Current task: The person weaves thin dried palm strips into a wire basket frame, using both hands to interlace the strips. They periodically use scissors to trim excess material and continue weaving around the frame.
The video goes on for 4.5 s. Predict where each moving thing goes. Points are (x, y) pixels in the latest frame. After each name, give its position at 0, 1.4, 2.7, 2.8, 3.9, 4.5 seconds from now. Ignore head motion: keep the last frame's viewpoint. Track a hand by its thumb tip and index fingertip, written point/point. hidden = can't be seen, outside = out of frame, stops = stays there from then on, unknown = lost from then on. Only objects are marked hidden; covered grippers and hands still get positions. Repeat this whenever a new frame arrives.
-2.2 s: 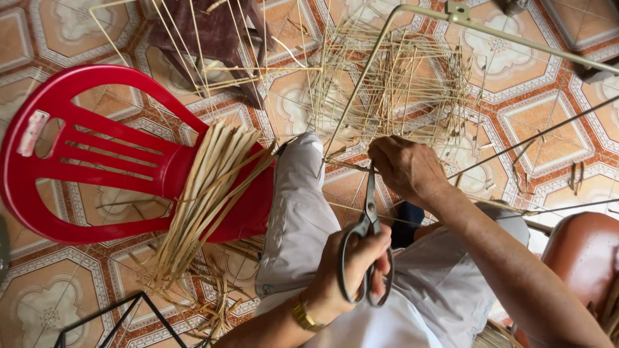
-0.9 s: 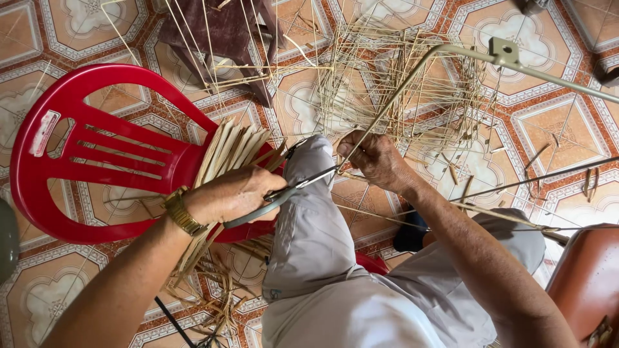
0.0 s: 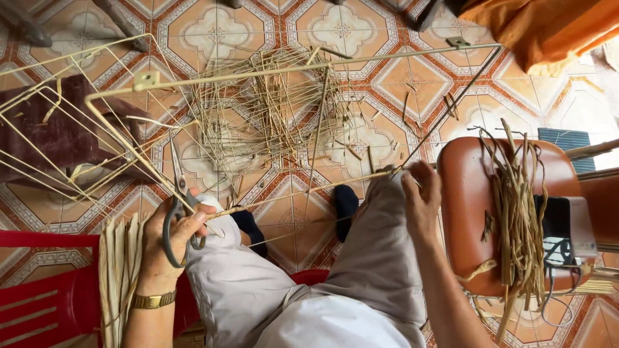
metal scissors: (181, 201) (165, 188) (187, 262) (168, 279) (176, 285) (176, 285)
rectangular wire basket frame: (314, 135) (293, 94) (354, 149) (345, 173) (337, 186) (328, 181)
left hand: (200, 216)/(196, 192) (191, 191)/(180, 179) (215, 265)/(205, 258) (190, 284)/(167, 277) (151, 257)/(147, 252) (147, 244)/(151, 250)
right hand: (411, 173)/(429, 161) (392, 138)/(385, 141) (365, 113)/(359, 130) (346, 150)/(346, 158) (351, 185)/(337, 183) (338, 194)/(337, 163)

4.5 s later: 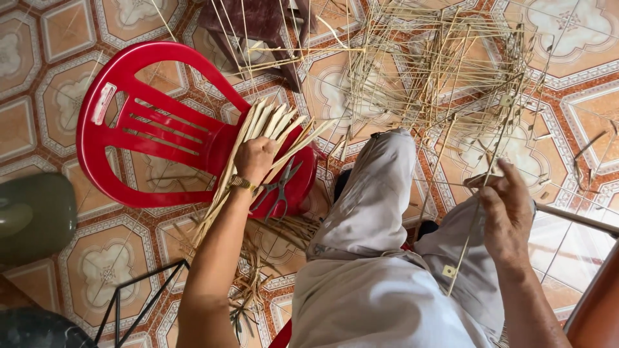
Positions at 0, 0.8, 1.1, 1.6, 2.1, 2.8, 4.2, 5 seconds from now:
metal scissors: (280, 186) (280, 186) (280, 186) (275, 192) (279, 215) (413, 231) (419, 211) (315, 181)
rectangular wire basket frame: (479, 174) (478, 193) (483, 195) (482, 195) (481, 200) (487, 195) (484, 198) (486, 202)
single dried palm strip: hidden (424, 194) (450, 194) (452, 191) (483, 188) (489, 184) (481, 183) (479, 192)
left hand: (274, 144)/(273, 150) (325, 204)/(326, 208) (263, 223)/(255, 211) (268, 211)/(266, 210) (283, 220)/(281, 220) (401, 228)/(415, 249) (411, 210)/(416, 222) (321, 177)/(310, 175)
right hand: (486, 191)/(496, 163) (471, 188)/(462, 196) (493, 190)/(484, 196) (495, 187)/(484, 193) (515, 187)/(494, 189) (526, 187)/(501, 185) (525, 189)/(501, 185) (515, 191)/(495, 195)

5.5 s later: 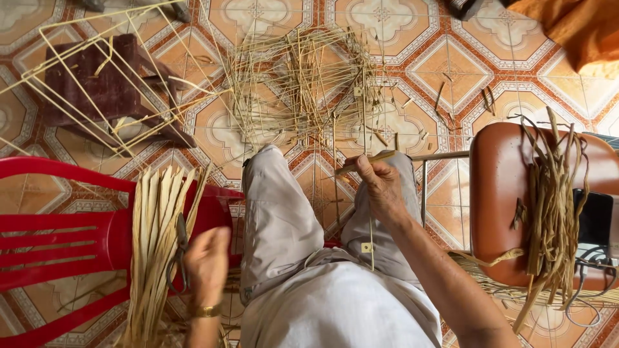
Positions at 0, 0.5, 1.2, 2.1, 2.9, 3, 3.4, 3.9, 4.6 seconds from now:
single dried palm strip: (363, 162) (343, 170) (316, 168) (332, 166) (357, 189) (371, 212) (370, 199) (348, 181) (330, 157)
left hand: (226, 232)/(224, 228) (331, 181)/(334, 178) (319, 168)/(324, 164) (334, 165)/(335, 169) (362, 231)/(358, 219) (348, 233)/(357, 229) (373, 207)/(369, 206) (347, 192)/(342, 193) (335, 164)/(332, 168)
right hand: (360, 162)/(348, 170) (357, 170)/(346, 163) (364, 175)/(368, 148) (371, 158)/(358, 159) (355, 162)/(354, 166) stops

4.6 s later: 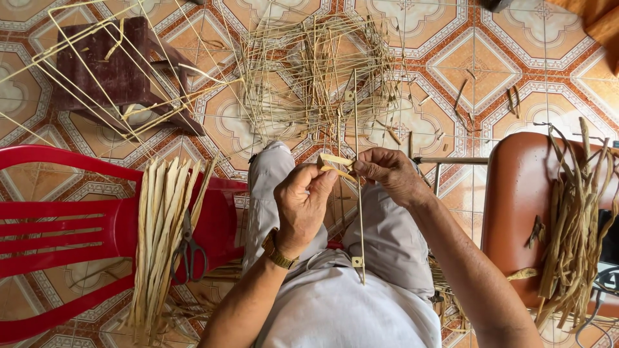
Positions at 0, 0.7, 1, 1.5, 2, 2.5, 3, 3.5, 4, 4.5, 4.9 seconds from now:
rectangular wire basket frame: (356, 177) (359, 176) (359, 177) (361, 176) (362, 180) (362, 178) (363, 180) (356, 181) (372, 186) stops
single dried palm strip: (331, 162) (339, 168) (341, 171) (342, 172) (330, 170) (318, 162) (315, 155) (344, 119) (369, 139) (366, 191) (363, 207)
left hand: (334, 172)/(331, 175) (337, 177)/(333, 157) (339, 167)/(346, 164) (328, 169)/(326, 175) (306, 159)/(307, 167) (329, 167)/(341, 175) (342, 165)/(346, 170) (362, 133)/(363, 144) (377, 162)/(378, 165) (347, 200)/(364, 205) (357, 231)/(363, 223)
right hand: (358, 166)/(356, 170) (362, 163)/(359, 165) (362, 166)/(360, 166) (363, 164)/(361, 167) (365, 165)/(362, 168) (370, 155)/(360, 162) (371, 166)/(357, 166) (376, 160)/(371, 158) (382, 163)/(388, 154) (382, 177)/(379, 168) (383, 173)/(379, 167)

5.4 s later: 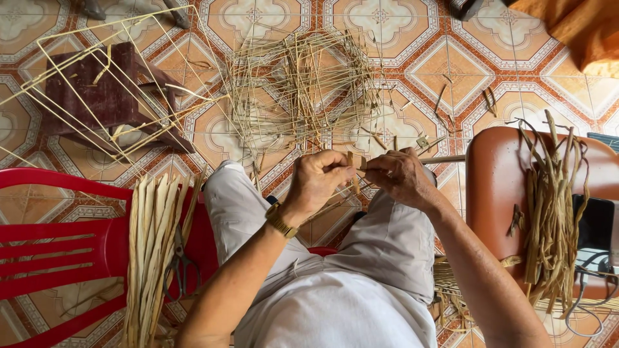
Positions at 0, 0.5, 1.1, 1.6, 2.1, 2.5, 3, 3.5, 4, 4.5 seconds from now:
rectangular wire basket frame: (356, 184) (358, 181) (361, 182) (363, 194) (362, 195) (360, 194) (354, 176) (347, 173) (342, 177) (342, 178)
single dried palm strip: (353, 161) (362, 161) (366, 173) (364, 186) (340, 170) (345, 149) (344, 117) (336, 182) (324, 205) (338, 150)
left hand: (354, 170)/(354, 170) (359, 167)/(357, 164) (357, 181)/(352, 173) (355, 200)/(364, 195) (316, 152)/(312, 161) (312, 133)/(305, 128) (360, 141)/(346, 154) (323, 187)/(332, 201) (317, 225)/(319, 218) (336, 161)/(334, 160)
right hand: (367, 176)/(365, 171) (367, 179)/(366, 170) (368, 184)/(368, 176) (372, 191)/(372, 183) (374, 186)/(368, 182) (371, 185)/(372, 187) (366, 176)/(361, 173) (361, 170)/(352, 171) (354, 171)/(352, 170) (348, 175)/(349, 170)

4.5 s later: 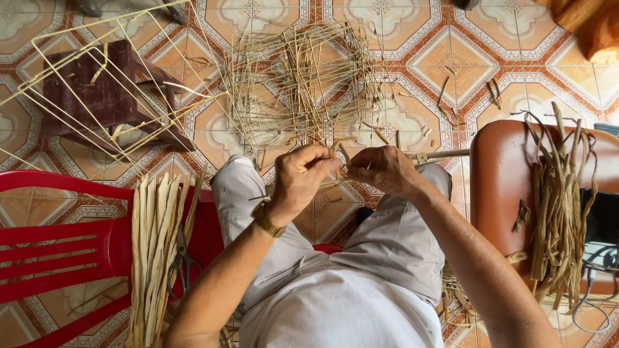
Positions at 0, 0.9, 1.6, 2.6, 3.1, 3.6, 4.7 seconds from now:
single dried palm strip: (339, 151) (348, 181) (319, 156) (331, 172) (329, 174) (333, 155) (306, 158)
left hand: (337, 162)/(335, 161) (344, 178)/(347, 173) (288, 122)/(289, 114) (334, 183)/(322, 167) (325, 182)/(328, 182) (342, 168)/(338, 166) (274, 143)/(272, 151)
right hand: (349, 175)/(350, 170) (350, 179)/(353, 177) (350, 178)/(348, 178) (345, 166)/(340, 165) (344, 162)/(340, 159) (344, 166)/(339, 165) (342, 168)/(337, 166)

